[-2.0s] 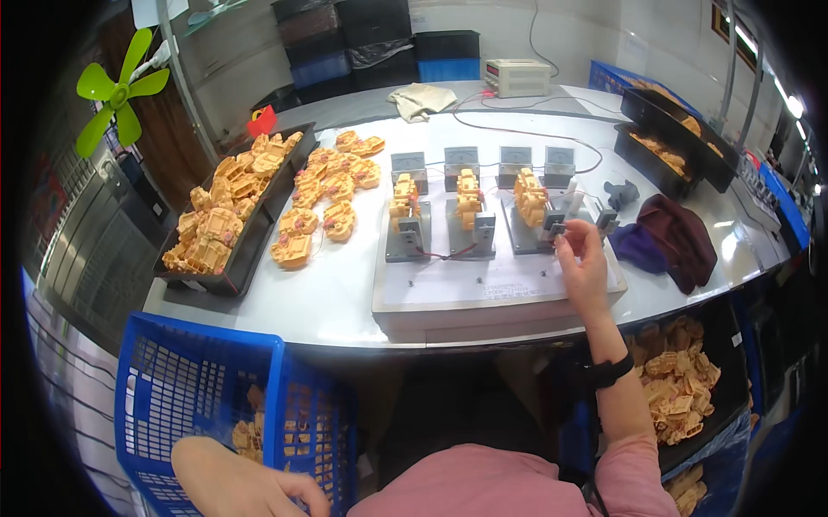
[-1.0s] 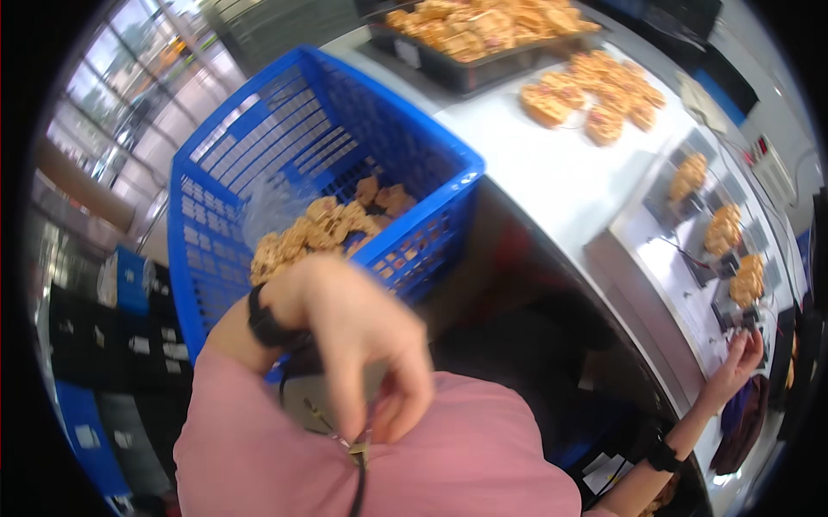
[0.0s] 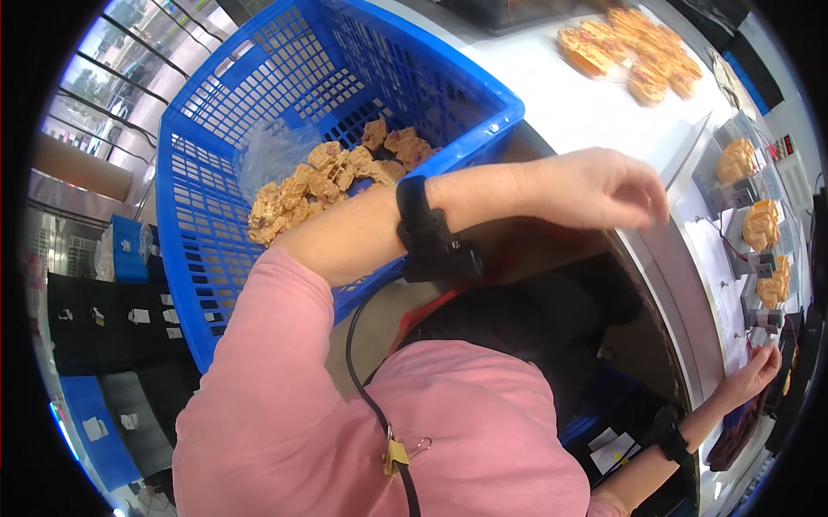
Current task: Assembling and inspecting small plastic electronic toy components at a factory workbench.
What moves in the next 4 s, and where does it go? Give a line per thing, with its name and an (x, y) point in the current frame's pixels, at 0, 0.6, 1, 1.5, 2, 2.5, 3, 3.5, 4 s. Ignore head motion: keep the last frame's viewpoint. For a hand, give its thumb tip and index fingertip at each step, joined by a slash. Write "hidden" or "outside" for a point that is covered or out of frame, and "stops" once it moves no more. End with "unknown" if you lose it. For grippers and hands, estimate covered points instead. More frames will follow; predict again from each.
left hand: (644, 225)/(658, 220) (632, 144)/(644, 133) (628, 152)/(638, 139) (626, 153)/(636, 142) (621, 156)/(632, 145) (620, 153)/(630, 140) (620, 151)/(630, 139) (622, 153)/(632, 140) (621, 160)/(631, 147)
right hand: (769, 349)/(771, 345) (409, 370)/(356, 358) (401, 361)/(378, 354) outside/(366, 504) outside/(398, 509) (421, 429)/(402, 423) (395, 390)/(366, 383) (403, 363)/(388, 356) (432, 347)/(407, 330)

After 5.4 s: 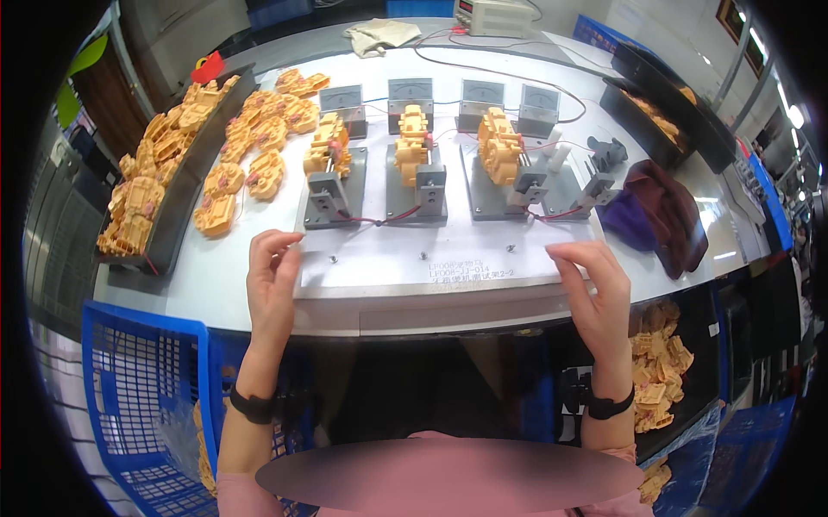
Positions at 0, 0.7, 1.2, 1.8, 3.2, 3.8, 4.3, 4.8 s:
left hand: (294, 255)/(298, 240) (298, 281)/(300, 256) (298, 279)/(300, 253) (297, 274)/(300, 250) (331, 277)/(324, 259) (340, 260)/(335, 255) stops
right hand: (559, 263)/(554, 251) (526, 261)/(527, 253) (524, 257)/(527, 251) (522, 251)/(526, 247) (448, 240)/(453, 237) (454, 238)/(460, 240) (458, 237)/(463, 242) (465, 237)/(468, 242)

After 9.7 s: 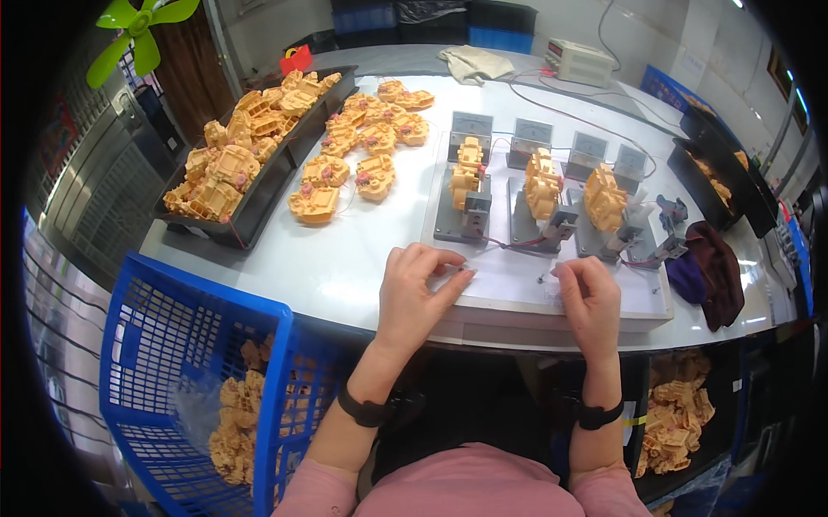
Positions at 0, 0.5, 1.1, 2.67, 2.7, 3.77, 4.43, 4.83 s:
left hand: (468, 277)/(457, 265) (468, 277)/(456, 265) (456, 276)/(447, 267) (429, 269)/(423, 261) (434, 270)/(428, 262) (446, 272)/(441, 268) (429, 267)/(423, 262) (434, 270)/(429, 267)
right hand: (560, 271)/(562, 275) (560, 269)/(562, 273) (576, 271)/(577, 267) (519, 279)/(530, 277) (524, 280)/(535, 278) (529, 282)/(541, 274) (526, 275)/(540, 266) (527, 276)/(540, 269)

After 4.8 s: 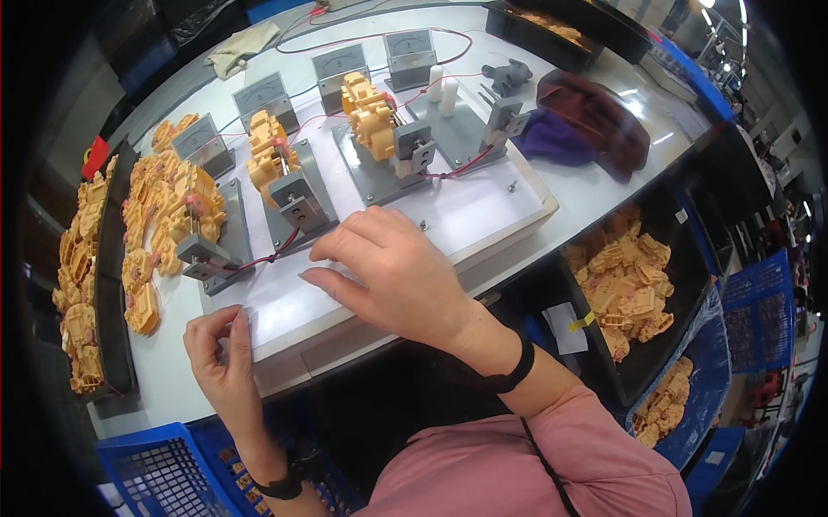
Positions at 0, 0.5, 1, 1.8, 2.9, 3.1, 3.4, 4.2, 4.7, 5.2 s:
left hand: (240, 320)/(236, 319) (243, 322)/(238, 322) (248, 319)/(242, 315) (252, 312)/(246, 309) (177, 317)/(194, 306) (181, 325)/(198, 315) (207, 330)/(209, 310) (280, 336)/(264, 313) (276, 328)/(269, 320) (272, 333)/(265, 320)
right hand: (317, 276)/(325, 259) (318, 274)/(328, 260) (321, 270)/(332, 256) (327, 266)/(336, 255) (246, 285)/(242, 228) (249, 283)/(243, 227) (254, 281)/(249, 226) (283, 260)/(280, 225) (282, 287)/(282, 271) (307, 278)/(293, 266)

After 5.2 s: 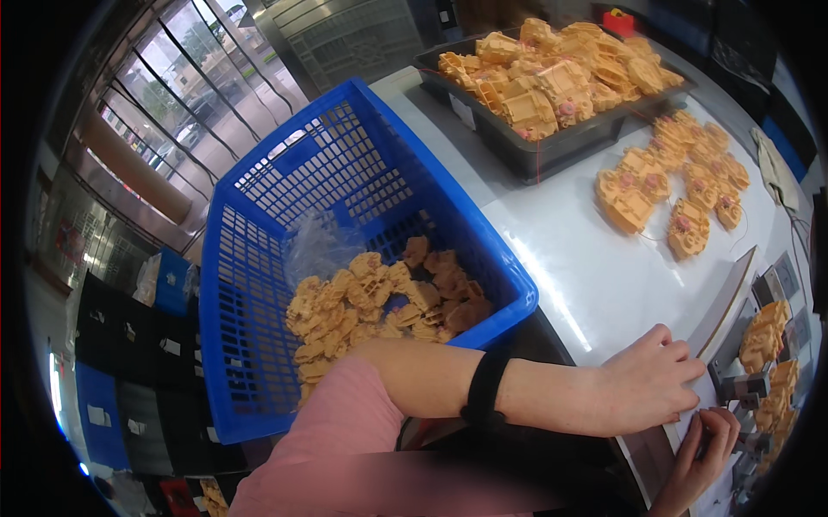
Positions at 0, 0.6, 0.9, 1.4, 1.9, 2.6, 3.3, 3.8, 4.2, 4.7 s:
yellow plastic toy gearbox: (765, 335) (765, 335) (765, 335) (765, 335) (765, 335) (765, 335) (765, 335) (765, 335) (765, 335) (758, 306)
left hand: (663, 411)/(673, 402) (652, 413)/(685, 396) (650, 411)/(682, 396) (646, 401)/(679, 389) (653, 400)/(683, 388) (661, 407)/(678, 397) (665, 405)/(673, 397) (661, 406)/(680, 391) (770, 345)/(776, 271) (761, 336)/(761, 263)
right hand: (696, 425)/(706, 410) (682, 419)/(695, 412) (683, 415)/(695, 410) (683, 409)/(694, 409) (685, 409)/(694, 408) (697, 415)/(704, 413) (704, 412)/(708, 415) (727, 408)/(762, 388) (707, 395)/(747, 367) (696, 400)/(729, 371)

